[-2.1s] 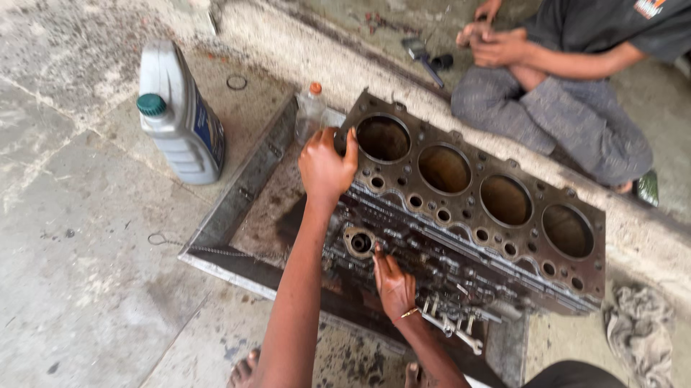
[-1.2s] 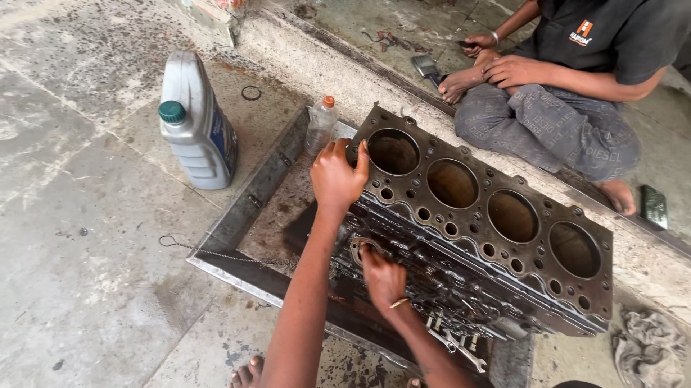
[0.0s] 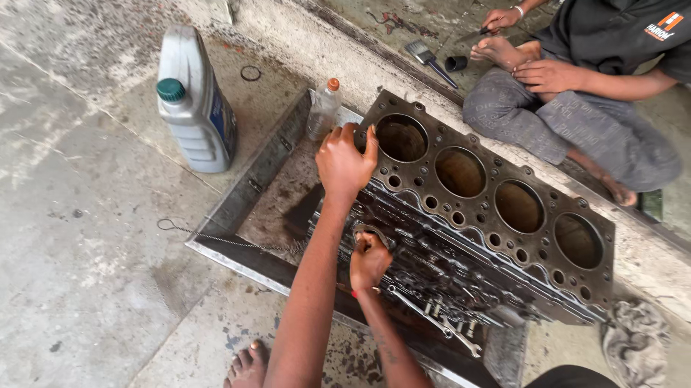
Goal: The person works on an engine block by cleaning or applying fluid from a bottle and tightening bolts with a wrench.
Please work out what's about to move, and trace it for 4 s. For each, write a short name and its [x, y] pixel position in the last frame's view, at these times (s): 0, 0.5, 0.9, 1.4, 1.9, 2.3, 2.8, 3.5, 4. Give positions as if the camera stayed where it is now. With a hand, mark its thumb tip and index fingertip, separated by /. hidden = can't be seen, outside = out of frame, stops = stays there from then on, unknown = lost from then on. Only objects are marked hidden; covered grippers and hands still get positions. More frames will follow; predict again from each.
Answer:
right hand: [361, 238]/[361, 236] [365, 226]/[366, 226] [382, 257]/[366, 245] [380, 240]/[378, 238] [384, 238]/[380, 226] [376, 258]/[370, 251] [382, 253]/[392, 246] [377, 257]/[386, 249] [401, 253]/[380, 244]

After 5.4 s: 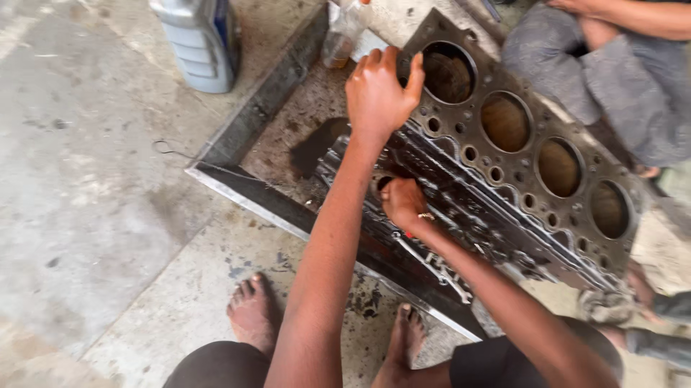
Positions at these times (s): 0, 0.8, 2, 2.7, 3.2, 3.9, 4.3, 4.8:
right hand: [390, 201]/[386, 198] [392, 200]/[383, 190] [385, 176]/[388, 173] [395, 198]/[383, 188] [401, 192]/[393, 180] [381, 193]/[372, 175] [380, 196]/[373, 178] [375, 190]/[371, 179]

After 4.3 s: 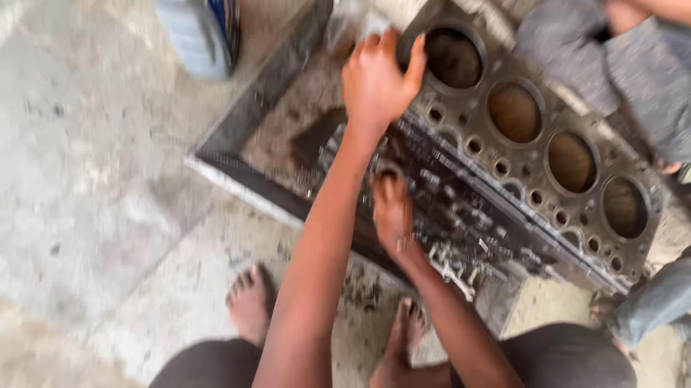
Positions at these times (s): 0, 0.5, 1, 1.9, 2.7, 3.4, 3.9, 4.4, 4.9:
small dark scrap of abrasive paper: hidden hidden hidden hidden hidden [396, 198] [397, 177] hidden hidden
left hand: [420, 40]/[395, 44] [419, 39]/[395, 46] [421, 50]/[395, 48] [429, 46]/[399, 39] [432, 49]/[401, 43] [426, 43]/[400, 34] [426, 40]/[399, 36] [422, 43]/[398, 39] [416, 46]/[393, 40]
right hand: [379, 191]/[372, 173] [373, 186]/[370, 174] [380, 186]/[375, 171] [373, 190]/[369, 176] [374, 189]/[370, 173] [401, 208]/[397, 198] [407, 192]/[402, 177] [389, 177]/[384, 165] [372, 194]/[360, 181]

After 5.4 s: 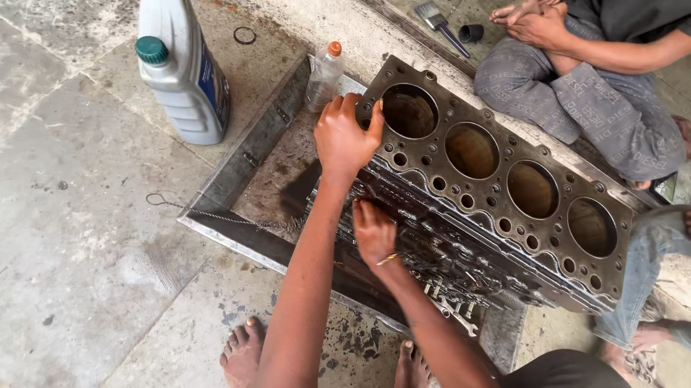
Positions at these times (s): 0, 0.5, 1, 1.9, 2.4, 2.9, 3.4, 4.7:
small dark scrap of abrasive paper: hidden [342, 215] [353, 191] hidden hidden hidden [395, 274] [384, 240]
right hand: [361, 209]/[358, 201] [354, 225]/[343, 213] [356, 202]/[355, 196] [353, 214]/[350, 204] [431, 286]/[417, 282] [427, 317]/[413, 306] [403, 278]/[398, 267] [386, 244]/[382, 237]

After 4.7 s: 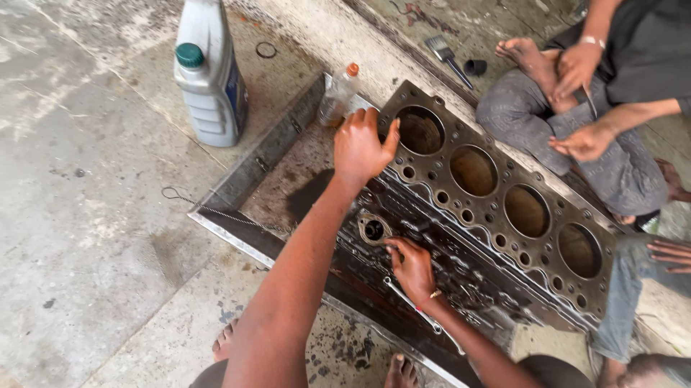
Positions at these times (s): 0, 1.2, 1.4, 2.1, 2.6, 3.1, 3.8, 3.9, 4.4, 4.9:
small dark scrap of abrasive paper: [388, 244] [341, 230] [376, 223] [350, 220] hidden hidden hidden hidden hidden hidden
right hand: [390, 247]/[386, 240] [349, 234]/[342, 230] [383, 231]/[379, 222] [354, 229]/[351, 222] [372, 226]/[371, 215] [373, 238]/[366, 220] [385, 234]/[382, 221] [382, 232]/[380, 218] [349, 238]/[343, 233] [377, 226]/[372, 212]

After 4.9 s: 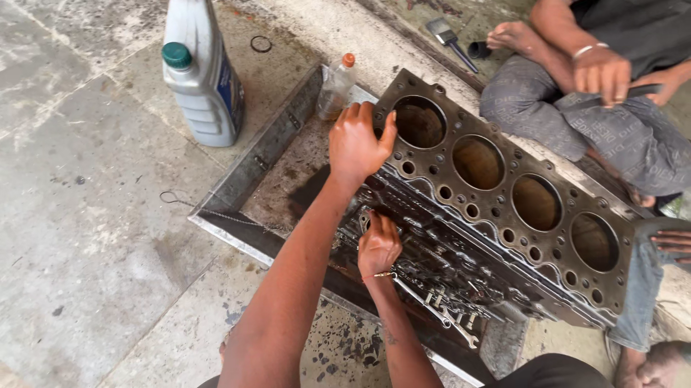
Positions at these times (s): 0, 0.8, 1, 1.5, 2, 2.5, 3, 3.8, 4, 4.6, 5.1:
clear plastic bottle with orange cap: [336, 87] [336, 87] [336, 87] [336, 87] [336, 87] [336, 87] [346, 87] [344, 322] [366, 301] [381, 303] [410, 299]
left hand: [392, 114]/[370, 120] [393, 113]/[371, 121] [396, 111]/[373, 117] [397, 114]/[374, 118] [396, 112]/[375, 118] [331, 99]/[323, 95] [347, 73]/[339, 48] [320, 259]/[304, 265] [370, 266]/[351, 268] [400, 274]/[379, 274] [392, 248]/[384, 255]
right hand: [376, 224]/[371, 210] [380, 222]/[377, 213] [351, 234]/[337, 223] [366, 234]/[364, 212] [359, 243]/[344, 237] [377, 226]/[371, 219] [378, 219]/[379, 219] [394, 236]/[391, 228] [419, 270]/[409, 261] [448, 311]/[438, 306] [405, 354]/[418, 276]

